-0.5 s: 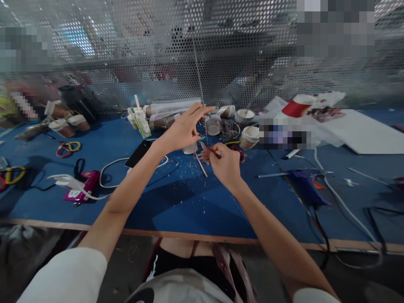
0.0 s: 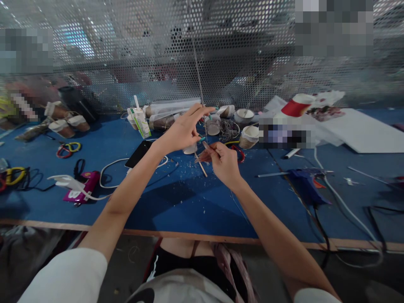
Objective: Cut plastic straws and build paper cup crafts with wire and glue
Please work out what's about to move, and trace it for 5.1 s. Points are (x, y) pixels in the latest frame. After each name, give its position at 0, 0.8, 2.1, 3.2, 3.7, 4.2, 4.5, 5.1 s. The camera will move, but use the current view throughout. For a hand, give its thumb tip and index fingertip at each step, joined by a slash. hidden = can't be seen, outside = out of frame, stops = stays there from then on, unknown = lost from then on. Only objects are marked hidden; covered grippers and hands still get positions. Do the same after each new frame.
long thin wire: (201, 88) (202, 87) (193, 111) (180, 142) (190, 164) (189, 167) (189, 166) (188, 162)
left hand: (206, 134)/(220, 108) (198, 133)/(220, 113) (201, 143)/(208, 124) (191, 155)/(188, 131) (192, 167)/(190, 145) (189, 166)/(186, 146) (188, 166)/(183, 142) (169, 151)/(175, 144)
right hand: (206, 145)/(206, 154) (203, 146)/(209, 154) (201, 153)/(206, 158) unknown

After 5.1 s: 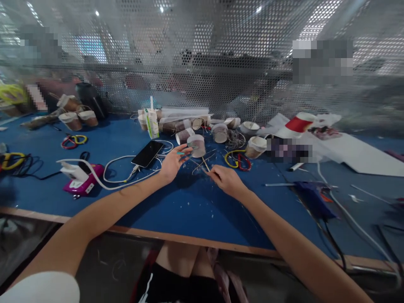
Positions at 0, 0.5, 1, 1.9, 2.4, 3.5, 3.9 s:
short wooden stick: (206, 166) (206, 166) (206, 166) (222, 157) (227, 154) (200, 170) (200, 171)
long thin wire: (197, 164) (196, 168) (193, 163) (187, 174) (188, 174) (191, 177) (190, 178)
left hand: (179, 151)/(185, 146) (185, 152)/(186, 151) (178, 148)/(181, 144) (183, 152)/(187, 144) (185, 154)/(188, 147) (186, 156)/(191, 149) (187, 157)/(192, 150)
right hand: (207, 172)/(212, 180) (204, 178)/(212, 183) (233, 153)/(232, 162) (235, 153)/(232, 153) (251, 142)/(245, 152) (218, 159)/(215, 165) (217, 158)/(215, 166)

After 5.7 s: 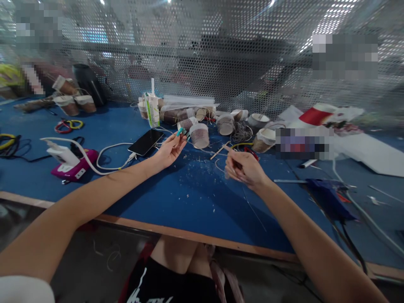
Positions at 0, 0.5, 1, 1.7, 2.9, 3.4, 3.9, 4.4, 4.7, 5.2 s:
scissors with yellow and red handles: (245, 151) (245, 151) (245, 151) (245, 151) (245, 151) (242, 152) (262, 144) (262, 145) (262, 150) (246, 168)
long thin wire: (205, 152) (206, 152) (209, 160) (214, 168) (213, 156) stops
left hand: (179, 136)/(181, 131) (179, 136)/(181, 131) (188, 144)/(189, 141) (203, 173)/(207, 165) (216, 155)/(222, 148) (213, 147)/(220, 142) (208, 147)/(220, 143) (210, 143)/(220, 143) (211, 143)/(219, 143) (206, 153)/(218, 139)
right hand: (228, 149)/(233, 167) (216, 158)/(225, 170) (235, 146)/(237, 159) (217, 164)/(222, 169) (225, 113)/(232, 110) (237, 158)/(243, 152) (260, 143)/(256, 148) (264, 148)/(256, 142) (261, 145)/(255, 153) (237, 176)/(244, 170)

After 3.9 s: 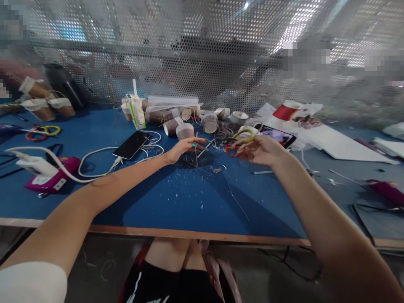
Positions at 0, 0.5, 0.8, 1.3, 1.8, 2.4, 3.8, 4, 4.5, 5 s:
scissors with yellow and red handles: (240, 141) (240, 142) (239, 146) (229, 164) (217, 168) (212, 167) (210, 168) (210, 168) (210, 174) (210, 175)
long thin wire: (196, 155) (197, 155) (197, 156) (196, 155) (197, 155) (194, 159) (194, 162) (193, 162) (193, 163) (191, 166)
left hand: (194, 146)/(205, 141) (195, 141)/(205, 141) (196, 142)/(204, 141) (192, 151)/(203, 137) (199, 145)/(203, 134) (197, 141)/(199, 148) stops
right hand: (240, 139)/(237, 144) (244, 143)/(236, 138) (240, 141)/(236, 149) (221, 172)/(228, 165) (212, 175)/(217, 166) (211, 171)/(211, 165) (211, 172)/(208, 167) (212, 173)/(207, 167) (209, 178)/(211, 172) (211, 179)/(213, 174)

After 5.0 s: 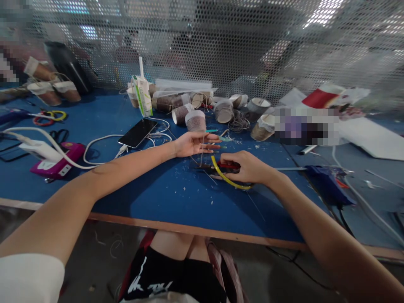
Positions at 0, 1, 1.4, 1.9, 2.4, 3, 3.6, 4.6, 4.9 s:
scissors with yellow and red handles: (222, 169) (218, 170) (216, 171) (212, 171) (209, 171) (206, 170) (204, 171) (248, 145) (245, 147)
long thin wire: (201, 158) (198, 160) (195, 160) (192, 161) (189, 163) (186, 169) (183, 171) (190, 173) (190, 173)
left hand: (207, 132)/(213, 137) (207, 134)/(216, 138) (208, 134)/(217, 138) (209, 136)/(218, 140) (210, 137)/(219, 141) (210, 136)/(220, 140) (212, 140)/(221, 144) (216, 131)/(208, 145) (198, 111)/(189, 126)
right hand: (223, 174)/(225, 169) (213, 179)/(226, 169) (208, 179)/(222, 171) (203, 179)/(219, 170) (202, 177)/(214, 171) (197, 178)/(210, 171) (196, 181)/(210, 173) (242, 145)/(252, 146) (241, 146)/(251, 145)

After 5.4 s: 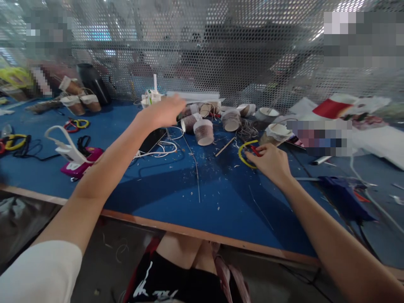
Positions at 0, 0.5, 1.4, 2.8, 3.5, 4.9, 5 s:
scissors with yellow and red handles: (249, 153) (246, 153) hidden (249, 160) (248, 160) (249, 166) (249, 166)
long thin wire: (198, 179) (192, 174) (210, 146) (192, 169) stops
left hand: (177, 126)/(186, 116) (192, 170)/(200, 165) (223, 121)/(222, 122) (222, 154)/(219, 149) (221, 154)/(218, 151) (221, 160)/(218, 155) (221, 159)/(217, 155)

